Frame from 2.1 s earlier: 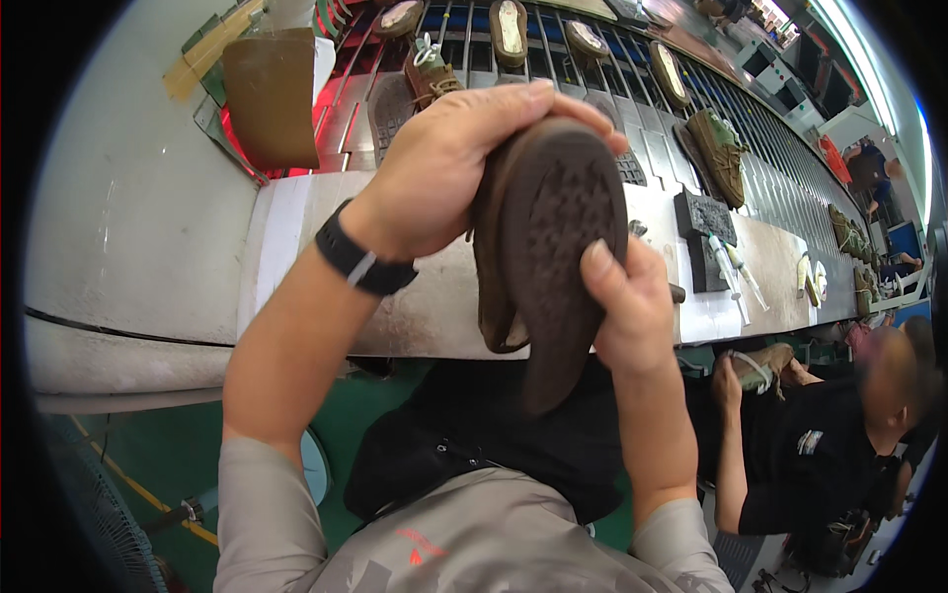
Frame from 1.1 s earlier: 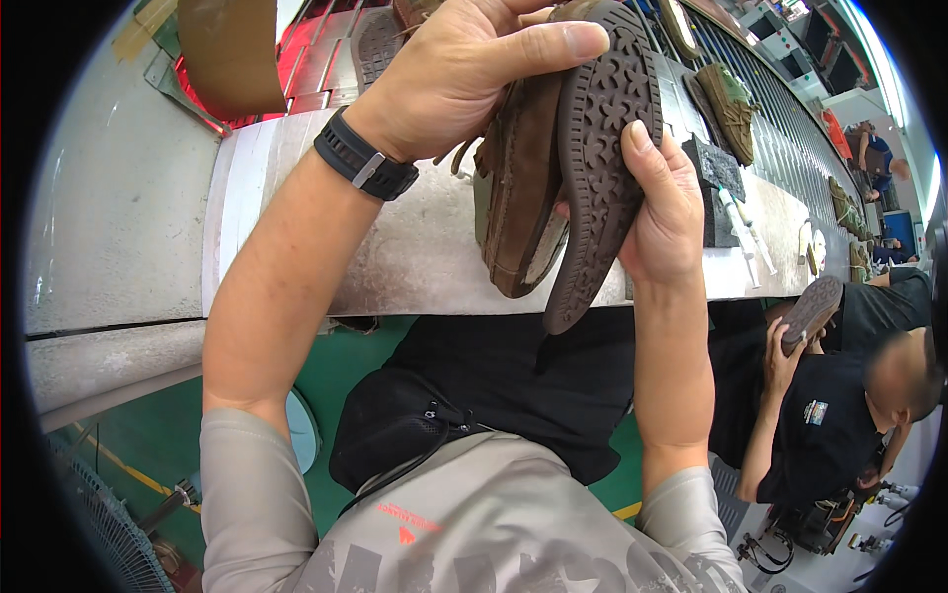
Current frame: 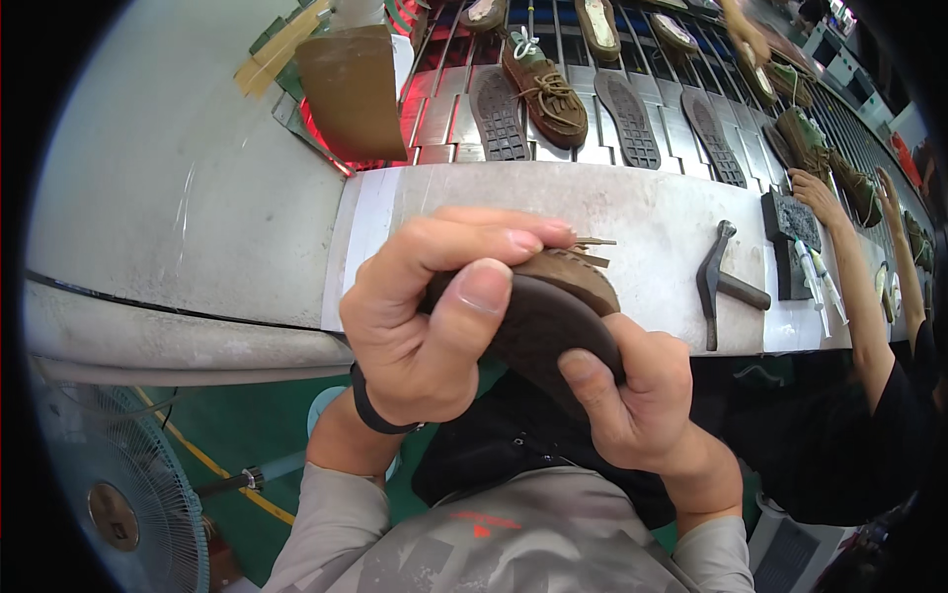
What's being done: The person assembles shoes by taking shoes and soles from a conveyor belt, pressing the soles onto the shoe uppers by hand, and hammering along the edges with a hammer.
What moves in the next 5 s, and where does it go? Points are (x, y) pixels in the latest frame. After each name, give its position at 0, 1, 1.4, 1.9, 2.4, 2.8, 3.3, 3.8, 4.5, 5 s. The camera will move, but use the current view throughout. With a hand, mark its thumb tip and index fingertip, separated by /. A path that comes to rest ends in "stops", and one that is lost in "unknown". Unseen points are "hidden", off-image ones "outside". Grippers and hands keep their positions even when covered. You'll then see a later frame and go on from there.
brown and green suede shoe: (563, 279) (527, 279) (548, 268) (571, 274) (576, 267) (590, 262) (596, 234) (601, 259) (617, 280) (591, 344)
dark brown rubber sole: (541, 334) (509, 332) (517, 324) (549, 326) (554, 320) (559, 322) (645, 294) (650, 294) (642, 309) (631, 355)
left hand: (484, 280)/(523, 241) (486, 277)/(468, 252) (481, 307)/(476, 284) (516, 312)/(517, 288) (535, 296)/(524, 284) (558, 278)/(539, 261) (627, 199)/(630, 140) (637, 369)/(625, 157) (656, 400)/(663, 195) (616, 385)/(637, 283)
right hand: (553, 358)/(569, 346) (518, 339)/(563, 332) (548, 319)/(577, 300) (601, 318)/(615, 301) (597, 315)/(607, 295) (614, 313)/(631, 292) (675, 270)/(721, 214) (585, 333)/(676, 302) (597, 346)/(648, 303) (578, 375)/(602, 369)

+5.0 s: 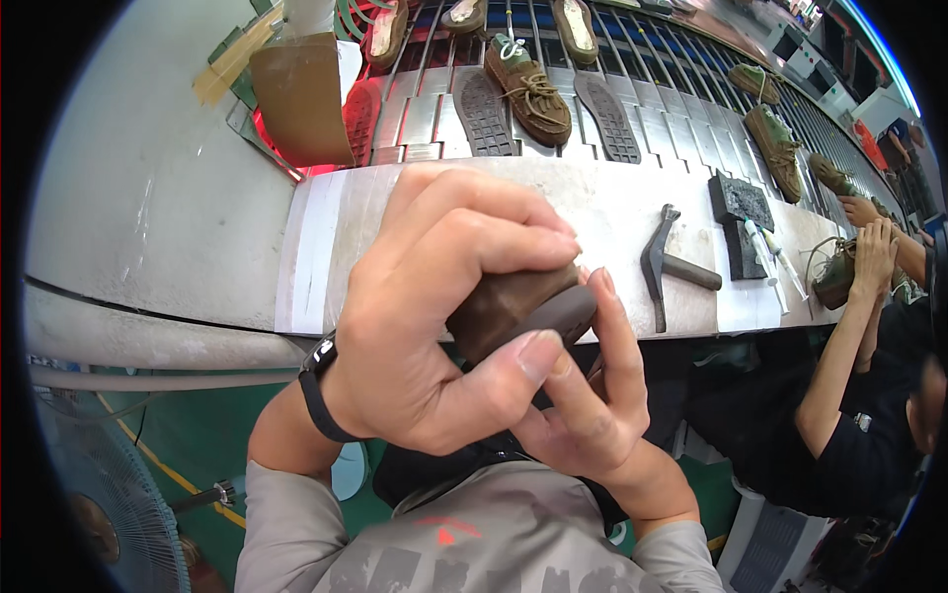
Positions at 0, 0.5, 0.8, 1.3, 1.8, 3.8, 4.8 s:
brown and green suede shoe: (504, 301) (441, 309) (500, 217) (520, 224) (521, 226) (510, 247) (512, 240)
dark brown rubber sole: (555, 319) (524, 323) (547, 202) (559, 197) (565, 216) (550, 229) (551, 224)
left hand: (534, 343)/(546, 238) (507, 334)/(489, 249) (510, 56)/(536, 94) (544, 40)/(551, 99) (540, 31)/(548, 100) (538, 60)/(516, 105) (533, 57)/(519, 98)
right hand: (513, 353)/(526, 335) (502, 359)/(489, 332) (545, 229)/(566, 110) (554, 183)/(550, 105) (535, 136)/(555, 94) (542, 212)/(556, 144) (541, 252)/(565, 143)

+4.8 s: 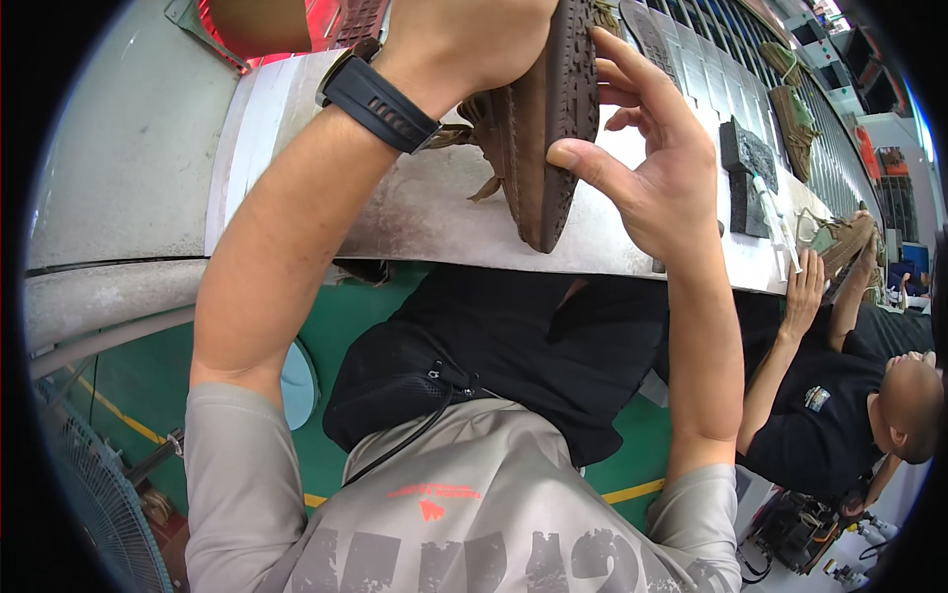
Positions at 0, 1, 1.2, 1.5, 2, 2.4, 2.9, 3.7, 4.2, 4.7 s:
brown and green suede shoe: (515, 133) (491, 220) (470, 226) (466, 230) (463, 220) (505, 210) (523, 205) (539, 199) (550, 194) (557, 193)
dark brown rubber sole: (570, 122) (499, 286) (467, 304) (443, 318) (457, 270) (499, 256) (520, 246) (547, 236) (564, 235) (578, 228)
left hand: outside (490, 387)/(497, 137) (476, 417)/(442, 171) (462, 378)/(415, 234) (410, 286)/(386, 218) (474, 263)/(471, 215) (488, 252)/(493, 214) (513, 253)/(488, 207) (522, 257)/(499, 211) (526, 261)/(502, 214)
right hand: (549, 154)/(600, 34) (492, 313)/(577, 234) (486, 309)/(551, 255) (460, 319)/(519, 272) (489, 270)/(518, 224) (523, 260)/(549, 230) (540, 248)/(570, 224) (550, 238)/(595, 165) (574, 221)/(605, 141) (592, 210)/(605, 143)

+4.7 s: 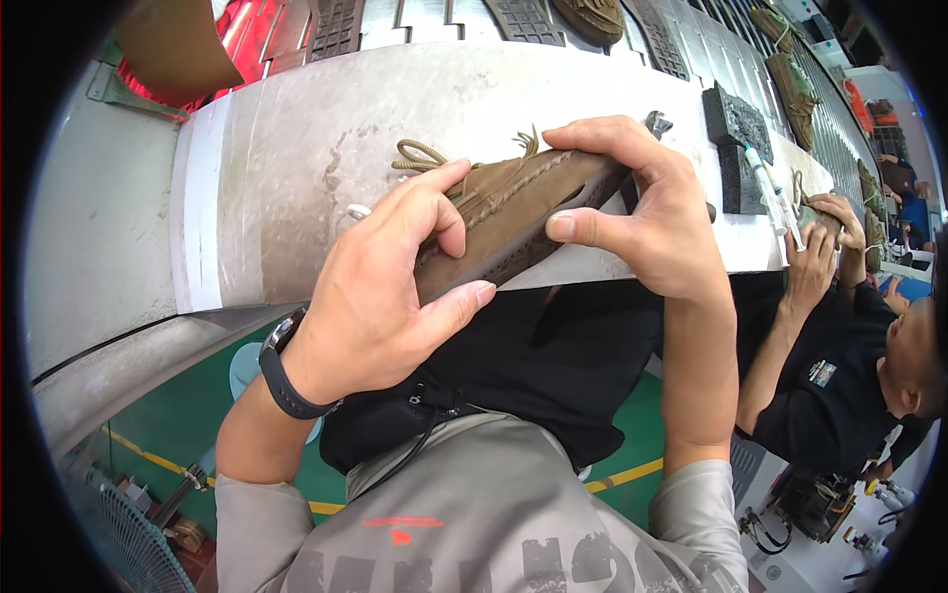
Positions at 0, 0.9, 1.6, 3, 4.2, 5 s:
brown and green suede shoe: (504, 208) (507, 193) (530, 179) (520, 224) (662, 304) (541, 239)
dark brown rubber sole: (533, 245) (546, 202) (561, 190) (546, 225) (719, 280) (572, 241)
cobbler's hammer: (652, 163) (652, 163) (682, 63) (636, 407) (849, 466) (668, 378)
left hand: (478, 290)/(441, 243) (512, 284)/(469, 136) (534, 248)/(503, 107) (526, 174)/(492, 113) (649, 297)/(784, 229) (527, 325)/(603, 191)
right hand: (549, 220)/(558, 137) (634, 147)/(645, 106) (657, 51)/(628, 36) (572, 364)/(583, 324) (804, 477)/(821, 346) (672, 354)/(655, 323)

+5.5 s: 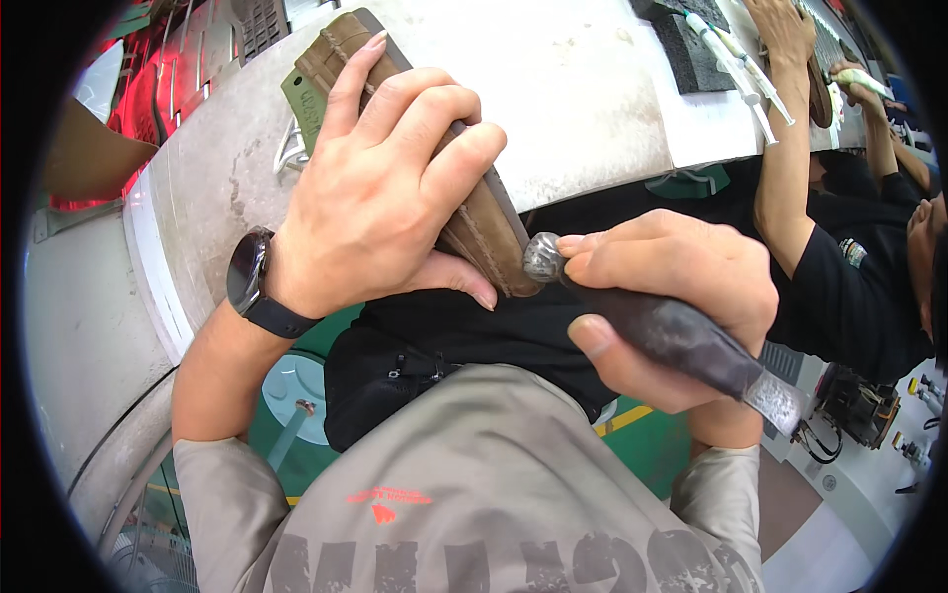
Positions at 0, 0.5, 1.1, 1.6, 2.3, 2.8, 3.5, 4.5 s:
brown and green suede shoe: (437, 178) (384, 148) (384, 172) (375, 154) (356, 169) (186, 200) (94, 230) (193, 33)
dark brown rubber sole: (486, 175) (437, 130) (420, 145) (409, 127) (409, 141) (274, 133) (156, 194) hidden
cobbler's hammer: (667, 329) (649, 266) (570, 97) outside (517, 57) (870, 224) (581, 106) (500, 56)
left hand: (485, 291)/(493, 125) (484, 296)/(476, 141) (422, 232)/(346, 21) (401, 191)/(311, 24) (367, 148)/(279, 41) unknown
right hand: (589, 295)/(590, 245) (570, 273)/(565, 198) outside/(489, 14) outside outside/(486, 0) unknown

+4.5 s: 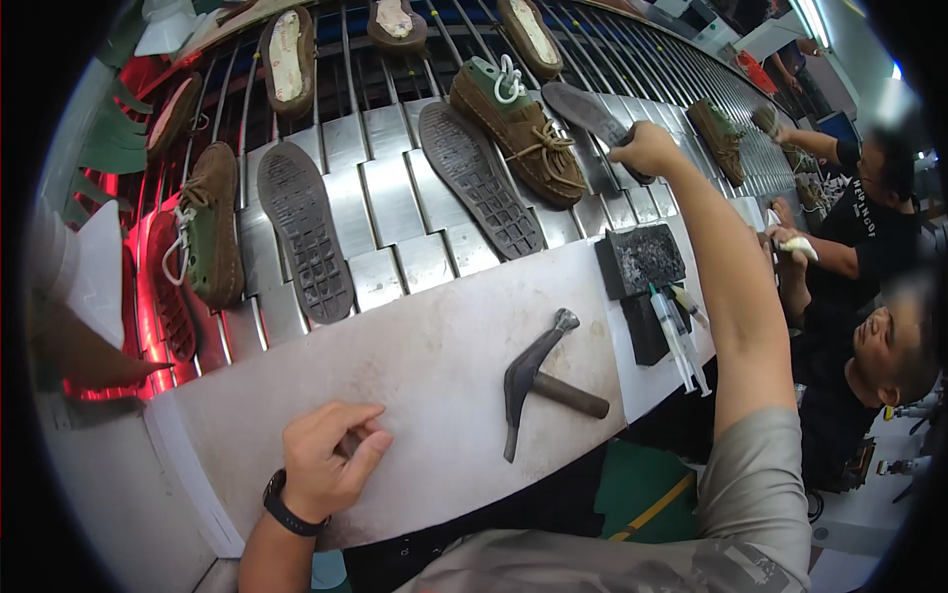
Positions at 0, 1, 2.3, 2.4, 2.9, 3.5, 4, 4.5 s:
brown and green suede shoe: (529, 33) outside outside outside outside outside (357, 581) (350, 553)
dark brown rubber sole: (595, 122) outside outside outside outside outside outside (418, 558)
left hand: (384, 431)/(380, 409) (360, 420)/(352, 388) outside outside outside outside outside outside/(333, 555)
right hand: (609, 151)/(638, 141) (531, 14)/outside outside outside outside outside outside (428, 577)/(369, 536)

